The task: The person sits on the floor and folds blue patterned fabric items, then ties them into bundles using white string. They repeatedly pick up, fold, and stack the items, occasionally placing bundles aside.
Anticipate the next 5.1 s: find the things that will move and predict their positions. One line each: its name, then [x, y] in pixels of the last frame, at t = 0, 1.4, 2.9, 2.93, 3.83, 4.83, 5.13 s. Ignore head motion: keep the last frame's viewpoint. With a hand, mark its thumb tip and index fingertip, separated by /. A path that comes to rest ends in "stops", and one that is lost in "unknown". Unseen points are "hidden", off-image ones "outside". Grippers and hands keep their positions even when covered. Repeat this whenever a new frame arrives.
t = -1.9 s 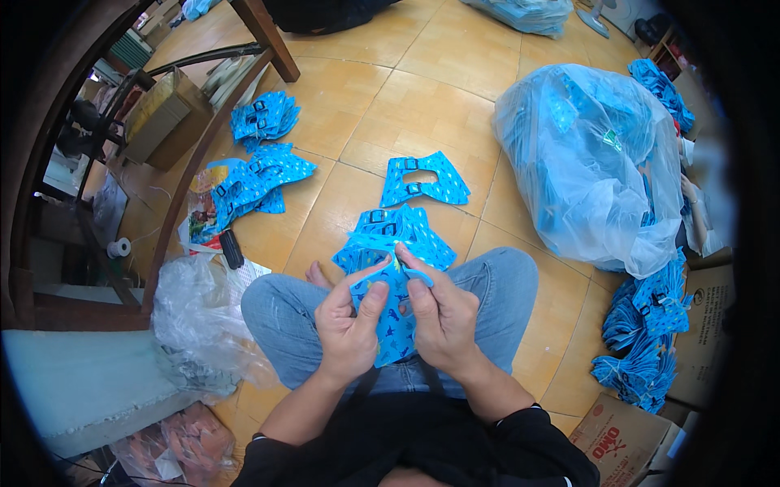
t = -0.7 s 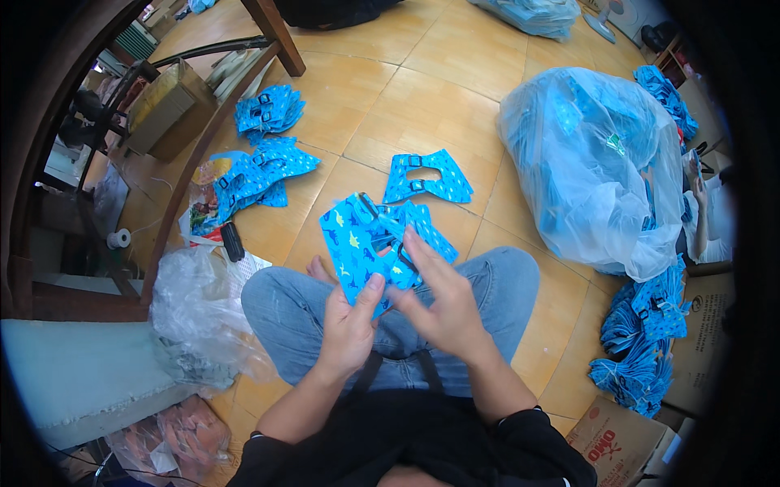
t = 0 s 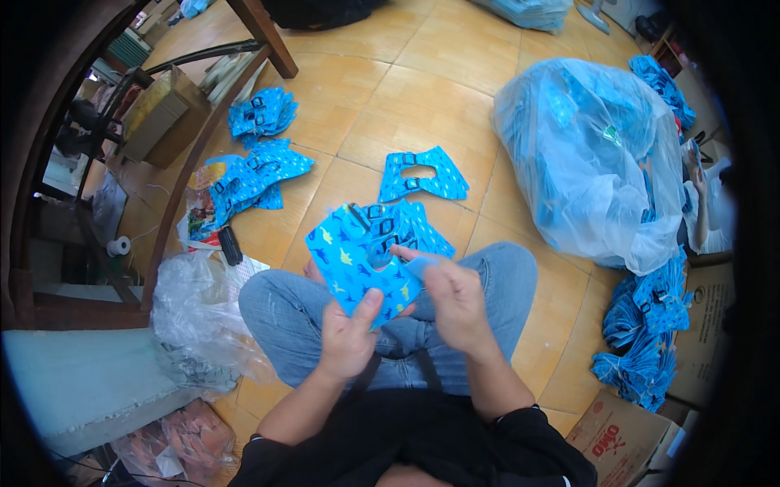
blue patterned fabric piece with buckles: [363, 268] [397, 239] [390, 255] [390, 250] [428, 177] stops
left hand: [371, 292]/[383, 266] [323, 270]/[329, 245] [310, 269]/[320, 256] [307, 268]/[321, 257] [321, 260]/[330, 244] [384, 288]/[372, 268] [386, 281]/[382, 275]
right hand: [435, 263]/[408, 250] [468, 237]/[465, 213] [469, 247]/[461, 225] [473, 247]/[461, 225] [457, 183]/[464, 172] [424, 229]/[426, 215] [421, 238]/[421, 230]

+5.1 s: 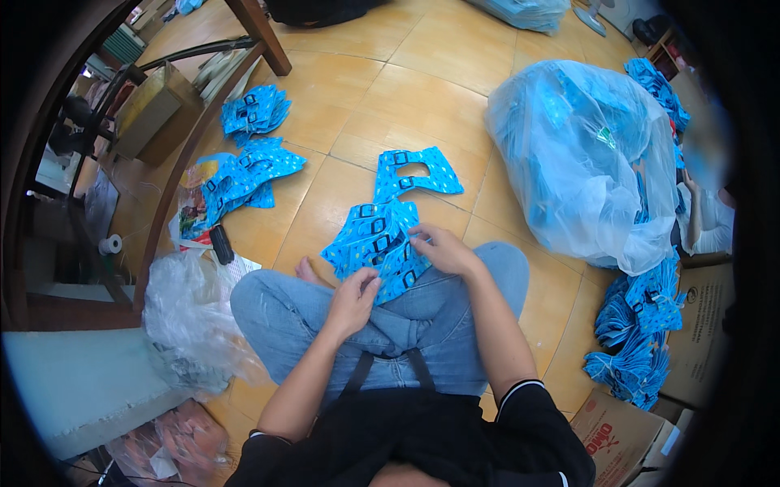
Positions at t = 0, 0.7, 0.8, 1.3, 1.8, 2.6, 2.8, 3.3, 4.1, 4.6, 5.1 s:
blue patterned fabric piece with buckles: [392, 265] [394, 265] [395, 266] [384, 267] [372, 261] [361, 255] [358, 257] [361, 250] [376, 260] [388, 259] [394, 265]
left hand: [379, 281]/[375, 274] [328, 269]/[333, 262] [326, 273]/[331, 265] [320, 275]/[327, 265] [312, 271]/[328, 260] [302, 269]/[314, 246] [301, 270]/[316, 248] [310, 272]/[324, 251] [312, 271]/[318, 250] [309, 272]/[312, 250] [306, 272]/[311, 251]
right hand: [414, 237]/[414, 229] [461, 252]/[466, 241] [462, 255]/[469, 245] [462, 253]/[475, 244] [478, 244]/[458, 238] [470, 261]/[459, 223] [474, 260]/[458, 225] [472, 261]/[456, 227] [470, 254]/[467, 222] [474, 262]/[472, 227] [475, 278]/[476, 236]

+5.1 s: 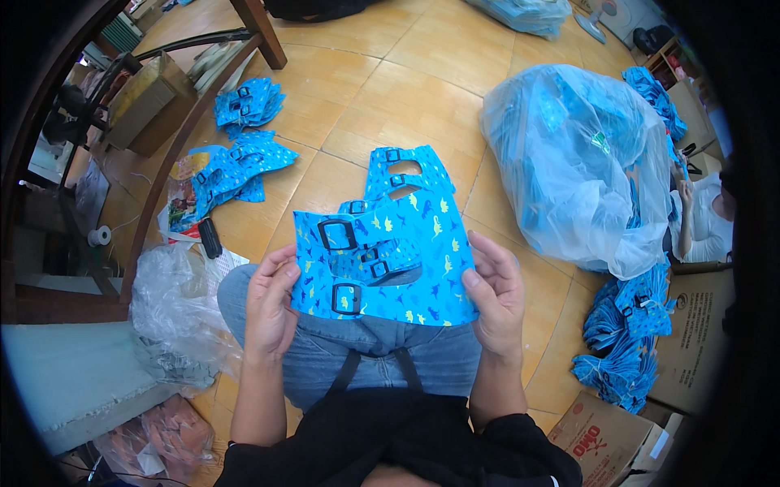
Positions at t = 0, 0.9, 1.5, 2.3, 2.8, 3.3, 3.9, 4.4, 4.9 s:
blue patterned fabric piece with buckles: [385, 262] [439, 226] [411, 212] [413, 223] [421, 225] [432, 222] [401, 254] [407, 281] [402, 281]
left hand: [294, 267]/[299, 247] [257, 265]/[256, 253] [252, 266]/[243, 265] [246, 269]/[240, 273] [240, 272]/[234, 274] [251, 274]/[247, 276] [299, 261]/[296, 248] [386, 255]/[383, 249] [384, 265]/[378, 254]
right hand: [466, 278]/[468, 236] [481, 246]/[486, 216] [471, 226]/[481, 200] [449, 236]/[453, 214] [454, 239]/[454, 219] [475, 241]/[473, 217] [443, 263]/[427, 240] [428, 277]/[406, 257] [428, 281]/[408, 255]

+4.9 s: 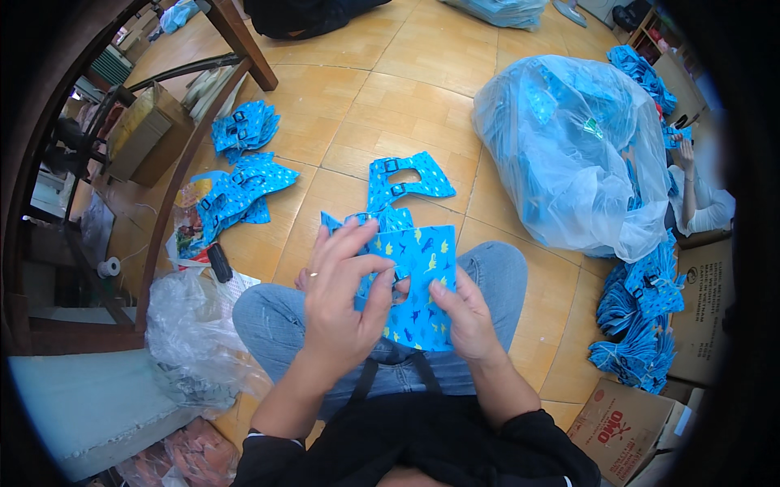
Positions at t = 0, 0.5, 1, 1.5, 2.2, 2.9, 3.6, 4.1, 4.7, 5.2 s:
blue patterned fabric piece with buckles: [412, 287] [413, 287] [413, 287] [410, 246] [244, 187] stops
left hand: [392, 274]/[385, 264] [389, 267]/[383, 261] [389, 268]/[379, 263] [322, 272]/[304, 267] [350, 420]/[342, 423] [341, 407]/[328, 413] [356, 426]/[333, 415] [365, 272]/[346, 258] [329, 256]/[326, 249] [309, 250]/[307, 240]
right hand: [436, 285]/[414, 262] [422, 297]/[406, 264] [420, 297]/[401, 267] [411, 259]/[398, 237] [351, 183]/[351, 170] [432, 228]/[430, 217] [426, 233]/[425, 219] [416, 249]/[414, 224] [440, 237]/[436, 235] [453, 245]/[448, 239]

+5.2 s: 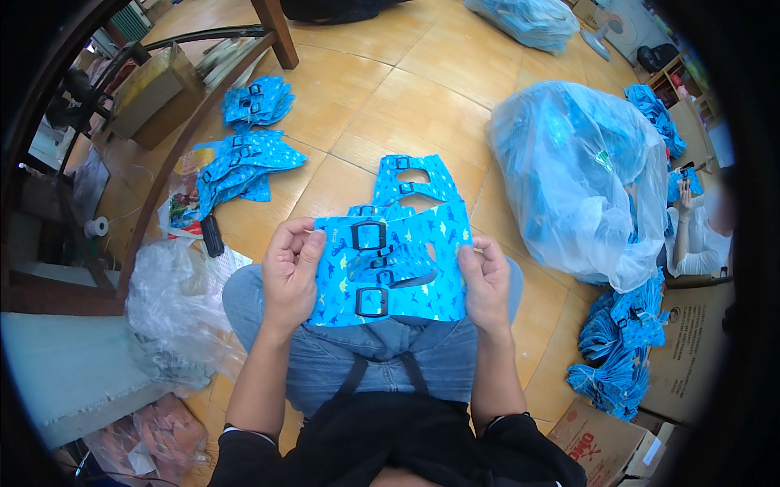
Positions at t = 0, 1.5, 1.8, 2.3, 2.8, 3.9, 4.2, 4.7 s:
blue patterned fabric piece with buckles: [390, 268] [400, 270] [400, 279] [410, 242] [394, 251] [396, 279] [384, 305] [392, 305]
left hand: [320, 235]/[318, 224] [337, 270]/[340, 255] [338, 272]/[332, 244] [302, 263]/[337, 256] [364, 291]/[361, 251] [393, 316]/[389, 276] [369, 302]/[384, 282] [367, 291]/[390, 280]
right hand: [464, 250]/[459, 243] [460, 267]/[461, 257] [465, 267]/[466, 250] [484, 256]/[453, 242] [462, 254]/[474, 227] [396, 302]/[416, 259] [379, 295]/[394, 256] [418, 263]/[403, 263]

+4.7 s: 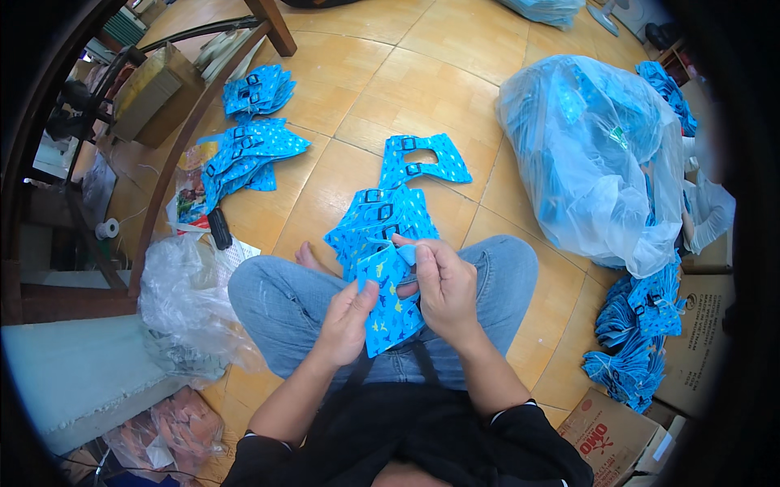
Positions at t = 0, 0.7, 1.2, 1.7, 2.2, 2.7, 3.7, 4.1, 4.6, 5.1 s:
blue patterned fabric piece with buckles: [390, 298] [403, 189] [428, 161] stops
blue patterned fabric piece with buckles: [394, 237] [394, 237] [394, 237] [389, 241] [394, 237] [391, 237] [384, 283] [392, 303] [371, 260] [389, 267]
left hand: [368, 281]/[395, 268] [311, 223]/[329, 209] [375, 260]/[365, 237] [350, 241]/[351, 232] [326, 257]/[334, 237] [318, 272]/[329, 236] [371, 282]/[383, 253] [372, 282]/[396, 280] [325, 256]/[356, 236] [379, 278]/[387, 245]
right hand: [422, 251]/[407, 250] [463, 183]/[455, 164] [465, 167]/[475, 160] [423, 214]/[422, 202] [467, 232]/[460, 223] [480, 230]/[474, 219] [381, 294]/[401, 239] [408, 268]/[406, 248] [398, 286]/[415, 237] [435, 254]/[428, 249]

